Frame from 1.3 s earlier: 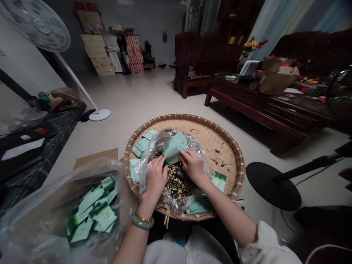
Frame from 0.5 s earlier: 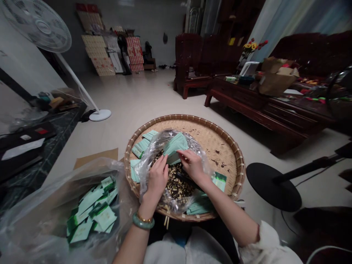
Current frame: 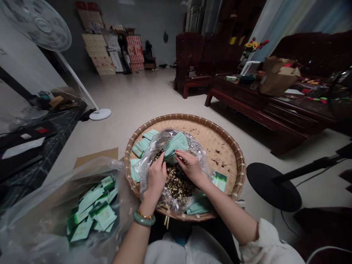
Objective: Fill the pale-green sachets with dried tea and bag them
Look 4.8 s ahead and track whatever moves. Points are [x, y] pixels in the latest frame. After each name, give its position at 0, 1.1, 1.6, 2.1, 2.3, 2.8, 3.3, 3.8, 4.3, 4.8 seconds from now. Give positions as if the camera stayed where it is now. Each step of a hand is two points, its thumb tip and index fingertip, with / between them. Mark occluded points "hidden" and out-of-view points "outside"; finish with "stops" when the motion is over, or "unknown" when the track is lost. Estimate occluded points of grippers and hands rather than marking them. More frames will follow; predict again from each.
pale-green sachet: [173, 152] [176, 162] [178, 166] [178, 165] [180, 167] [172, 168] [167, 167] stops
left hand: [164, 163]/[165, 152] [167, 162]/[160, 153] [167, 164]/[165, 157] [178, 175]/[178, 160] [176, 175]/[179, 159] [173, 172]/[171, 160] [169, 171]/[166, 159] stops
right hand: [177, 157]/[173, 154] [180, 161]/[179, 161] [183, 170]/[177, 168] [185, 164]/[179, 168] [185, 163]/[181, 169] [198, 151]/[191, 150] [197, 169]/[182, 159] [194, 168]/[188, 167] [191, 169]/[183, 163] [190, 162]/[188, 159]

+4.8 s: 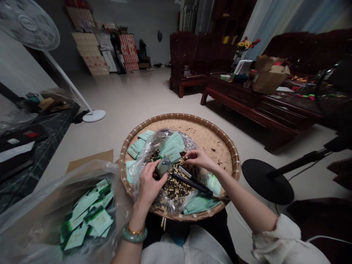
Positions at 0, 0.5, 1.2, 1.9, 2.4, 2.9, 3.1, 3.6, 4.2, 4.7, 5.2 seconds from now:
pale-green sachet: [163, 168] [165, 166] [164, 168] [164, 167] [164, 167] [164, 167] [163, 167] [163, 169] [169, 164] [171, 164] [172, 165]
left hand: [165, 172]/[162, 161] [166, 172]/[164, 159] [165, 172]/[163, 159] [165, 172]/[163, 160] [165, 173]/[162, 160] [165, 172]/[162, 160] [164, 173]/[161, 160] [164, 173]/[161, 162] [163, 171]/[160, 162] [168, 177]/[166, 179] [170, 180]/[166, 184]
right hand: [185, 162]/[184, 159] [179, 160]/[178, 154] [171, 155]/[163, 156] [188, 168]/[183, 167] [189, 164]/[185, 165] [172, 162]/[167, 158] [172, 159]/[166, 155] [172, 172]/[169, 174] [176, 161]/[179, 167] [180, 162]/[183, 166] [178, 162]/[179, 156]

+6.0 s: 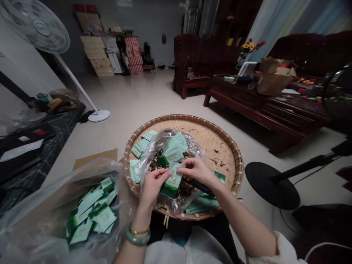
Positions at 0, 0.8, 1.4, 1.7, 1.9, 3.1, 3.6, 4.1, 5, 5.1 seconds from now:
pale-green sachet: [173, 180] [171, 183] [178, 199] [174, 204] [174, 198] [171, 196] [171, 184] stops
black handheld heat sealer: [200, 186] [189, 179] [198, 185] [196, 184] [194, 181] [186, 177] [185, 172] stops
left hand: [172, 172]/[170, 170] [173, 174]/[175, 175] [182, 188]/[183, 185] [178, 188]/[180, 189] [174, 184]/[176, 187] [180, 193]/[178, 185] [177, 187]/[175, 183] [180, 188]/[179, 184] [177, 187]/[175, 184] [177, 187]/[175, 184]
right hand: [176, 171]/[180, 173] [189, 186]/[188, 173] [190, 193]/[186, 174] [188, 194]/[186, 179] [188, 189]/[185, 177] [182, 181]/[179, 174] [183, 176]/[181, 174] stops

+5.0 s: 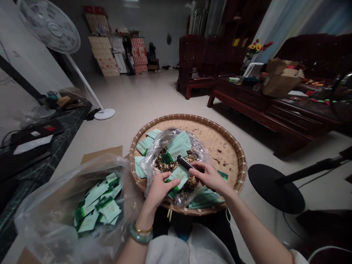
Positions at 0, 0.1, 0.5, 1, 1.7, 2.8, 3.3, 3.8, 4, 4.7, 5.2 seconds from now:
pale-green sachet: [178, 180] [177, 180] [173, 175] [180, 179] [96, 203] hidden hidden hidden hidden hidden hidden
pale-green sachet: [175, 151] [175, 151] [175, 151] [175, 151] [175, 151] [180, 151] [180, 172] [186, 174] [186, 175] [190, 202] [188, 176]
black handheld heat sealer: [190, 167] [190, 167] [198, 167] [197, 171] [195, 177] stops
left hand: [182, 181]/[180, 179] [182, 181]/[180, 179] [175, 178]/[172, 175] [183, 183]/[180, 180] [122, 184]/[128, 160] [170, 154]/[171, 153] [176, 164]/[175, 163] [178, 173]/[176, 168] [175, 173]/[174, 168] [170, 180]/[176, 173] [180, 186]/[184, 167]
right hand: [188, 170]/[187, 168] [187, 171]/[187, 169] [195, 169]/[194, 168] [188, 163]/[185, 163] [184, 153]/[185, 150] [185, 152]/[182, 151] [188, 162]/[185, 153] [194, 170]/[193, 171] [194, 173]/[191, 172] [199, 194]/[183, 196] [191, 180]/[183, 182]

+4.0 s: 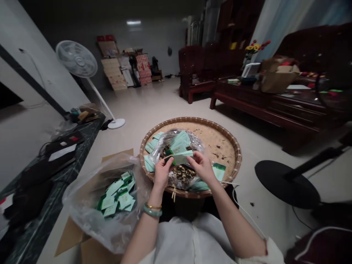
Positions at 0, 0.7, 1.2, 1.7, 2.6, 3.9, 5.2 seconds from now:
pale-green sachet: [180, 157] [181, 171] [182, 158] [173, 153] [171, 147] stops
left hand: [174, 158]/[174, 156] [169, 162]/[175, 160] [179, 170]/[181, 154] [171, 162]/[171, 152] [170, 156]/[168, 148] [172, 154]/[171, 146] [172, 154]/[170, 145]
right hand: [187, 157]/[186, 157] [188, 167]/[179, 172] [185, 162]/[180, 166] [194, 157]/[192, 150] [193, 155]/[188, 151] [190, 151]/[186, 149] [192, 159]/[183, 154]

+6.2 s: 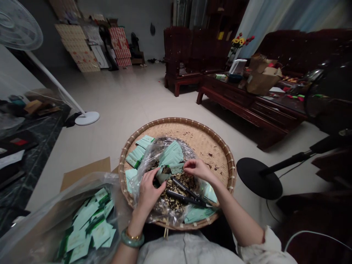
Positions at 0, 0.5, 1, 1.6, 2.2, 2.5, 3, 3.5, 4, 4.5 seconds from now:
pale-green sachet: [164, 174] [166, 175] [163, 175] [165, 176] [168, 178] [169, 180] [171, 181] [171, 184] [163, 178] [161, 178]
black handheld heat sealer: [186, 195] [186, 195] [186, 195] [186, 195] [186, 195] [186, 195] [186, 195] [186, 195] [186, 195] [190, 181]
left hand: [162, 180]/[161, 168] [165, 180]/[163, 168] [164, 180]/[160, 168] [164, 180]/[161, 168] [165, 172]/[165, 171] [169, 178]/[166, 170] [172, 189]/[169, 187] [169, 176]/[170, 176] [169, 178]/[168, 177] [166, 180]/[165, 177]
right hand: [182, 170]/[184, 169] [174, 170]/[172, 169] [169, 179]/[166, 166] [176, 175]/[172, 171] [175, 181]/[176, 182] [175, 172]/[179, 172] [172, 166]/[186, 173] [173, 168]/[181, 177] [179, 174]/[176, 171] [186, 188]/[184, 174]

